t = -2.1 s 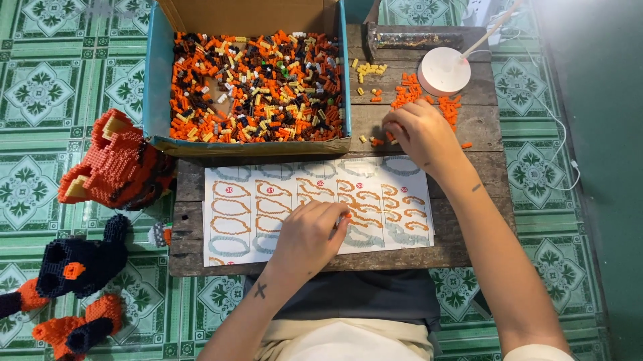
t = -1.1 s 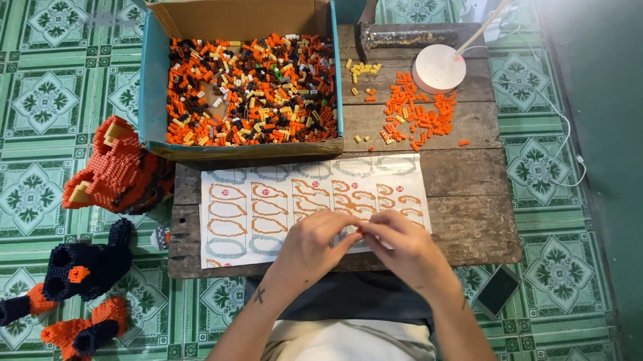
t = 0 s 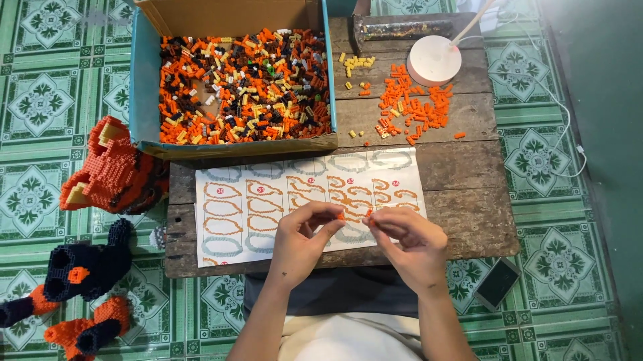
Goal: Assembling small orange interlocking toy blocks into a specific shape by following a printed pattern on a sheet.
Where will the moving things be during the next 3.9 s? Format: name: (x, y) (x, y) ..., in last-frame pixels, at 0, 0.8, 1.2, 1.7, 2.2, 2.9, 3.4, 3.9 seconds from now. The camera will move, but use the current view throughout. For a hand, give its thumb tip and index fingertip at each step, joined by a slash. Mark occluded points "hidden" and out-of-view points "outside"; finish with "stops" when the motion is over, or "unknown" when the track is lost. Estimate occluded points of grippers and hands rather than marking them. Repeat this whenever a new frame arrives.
curved orange block assembly: (341, 216) (350, 229) (350, 230) (353, 232) (339, 219) (342, 220) (351, 225) (351, 227)
left hand: (343, 222)/(343, 210) (351, 234)/(346, 222) (351, 236)/(347, 228) (355, 238)/(352, 231) (335, 222)/(336, 214) (344, 227)/(340, 210) (352, 235)/(345, 219) (353, 234)/(347, 221)
right hand: (371, 229)/(372, 218) (361, 235)/(360, 227) (357, 239)/(359, 231) (357, 239)/(360, 235) (370, 214)/(374, 206) (365, 232)/(360, 225) stops

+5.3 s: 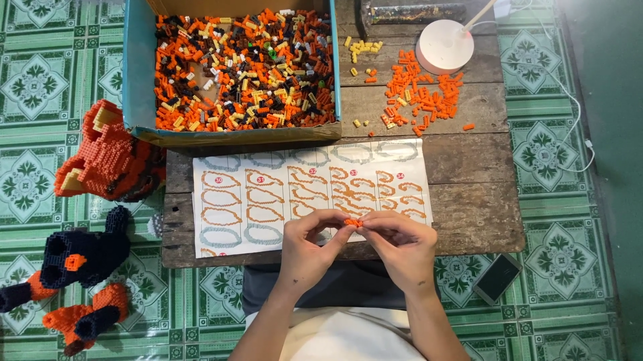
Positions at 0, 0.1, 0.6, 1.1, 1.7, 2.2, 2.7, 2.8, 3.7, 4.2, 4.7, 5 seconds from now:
curved orange block assembly: (353, 223) (353, 223) (355, 222) (348, 212) (351, 207) stops
left hand: (353, 231)/(349, 220) (354, 230)/(349, 218) (356, 231)/(353, 218) (341, 211)/(347, 205) (347, 224)/(355, 214) (347, 224)/(355, 213) stops
right hand: (360, 229)/(362, 225) (360, 230)/(364, 225) (360, 226)/(364, 225) (426, 140)/(418, 138) (426, 136)/(420, 130) (424, 137)/(424, 135) (385, 212)/(381, 216) (382, 214)/(376, 215) (364, 218)/(361, 218) (364, 220)/(363, 218) stops

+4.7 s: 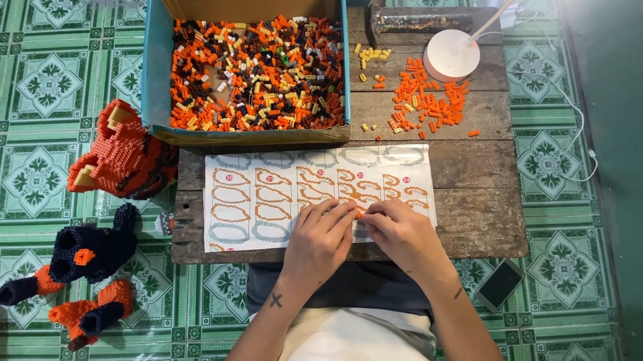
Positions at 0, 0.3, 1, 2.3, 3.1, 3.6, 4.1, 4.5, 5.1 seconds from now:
curved orange block assembly: (360, 212) (359, 211) (359, 212) (358, 210) (357, 210) (362, 223) (362, 224) (364, 225) (356, 222)
left hand: (350, 225)/(358, 211) (351, 225)/(359, 211) (350, 225)/(362, 215) (349, 226)/(361, 215) (348, 225)/(360, 215) (352, 225)/(359, 215) (356, 227)/(358, 221) (356, 229)/(363, 224) (355, 223)/(363, 215)
right hand: (370, 222)/(368, 221) (367, 225)/(368, 224) (402, 118)/(402, 114) (377, 216)/(372, 214) (377, 217)/(373, 218) (423, 125)/(418, 117) (414, 129)/(412, 122) (415, 130)/(412, 124) (410, 128)/(406, 126)

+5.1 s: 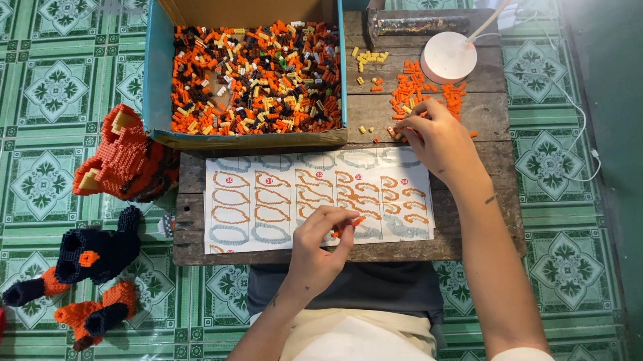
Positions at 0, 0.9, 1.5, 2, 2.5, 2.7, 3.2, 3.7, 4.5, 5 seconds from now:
curved orange block assembly: (352, 225) (345, 215) (354, 219) (355, 221) (357, 221) (358, 223) (358, 224) (352, 222) (365, 233) (351, 225)
left hand: (350, 226)/(358, 218) (350, 217)/(354, 203) (358, 223)/(361, 210) (359, 226)/(361, 211) (359, 227)/(362, 212) (361, 229)/(364, 214) (362, 232)/(365, 216) (360, 227)/(361, 214) (364, 229)/(364, 228) (339, 219)/(338, 204)
right hand: (407, 131)/(403, 129) (393, 212)/(390, 205) (367, 219)/(368, 211) (367, 218)/(370, 212) (365, 219)/(368, 212) (366, 222)/(369, 217) (367, 224)/(371, 217) (363, 223)/(364, 217) (379, 230)/(376, 226) (371, 232)/(366, 222)

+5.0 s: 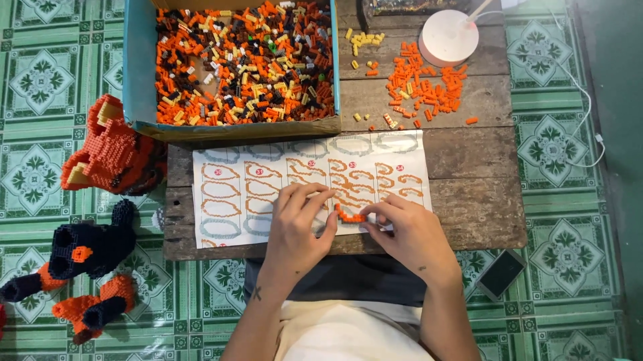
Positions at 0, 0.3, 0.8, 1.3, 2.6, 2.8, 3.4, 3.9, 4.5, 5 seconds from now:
curved orange block assembly: (349, 217) (352, 216) (360, 217) (363, 219) hidden hidden hidden (357, 228) stops
left hand: (336, 211)/(334, 195) (348, 220)/(342, 206) (354, 217)/(350, 207) (356, 220)/(351, 209) (360, 211)/(357, 205) (357, 209)/(356, 205) (359, 211)/(355, 208) (355, 209)/(350, 204) (351, 204)/(353, 193) (353, 207)/(355, 197)
right hand: (370, 224)/(364, 214) (368, 227)/(365, 211) (418, 101)/(415, 97) (413, 99)/(410, 97) (364, 210)/(363, 200) (363, 211)/(363, 200) (359, 212)/(361, 201) (412, 98)/(410, 93) (403, 108)/(397, 107) (386, 197)/(382, 190)

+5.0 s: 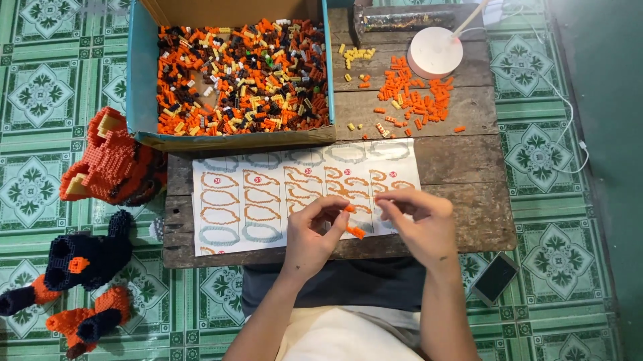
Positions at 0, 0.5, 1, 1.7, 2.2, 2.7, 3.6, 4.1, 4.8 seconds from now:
left hand: (348, 212)/(350, 202) (351, 213)/(347, 206) (350, 212)/(346, 205) (345, 210)/(343, 202) (351, 207)/(353, 205) stops
right hand: (380, 202)/(376, 195) (361, 207)/(357, 201) (357, 207)/(355, 201) (350, 209)/(351, 205) (386, 111)/(382, 109) (381, 168)/(378, 167) (382, 142)/(388, 136) (377, 155)/(376, 151) (369, 213)/(368, 215)

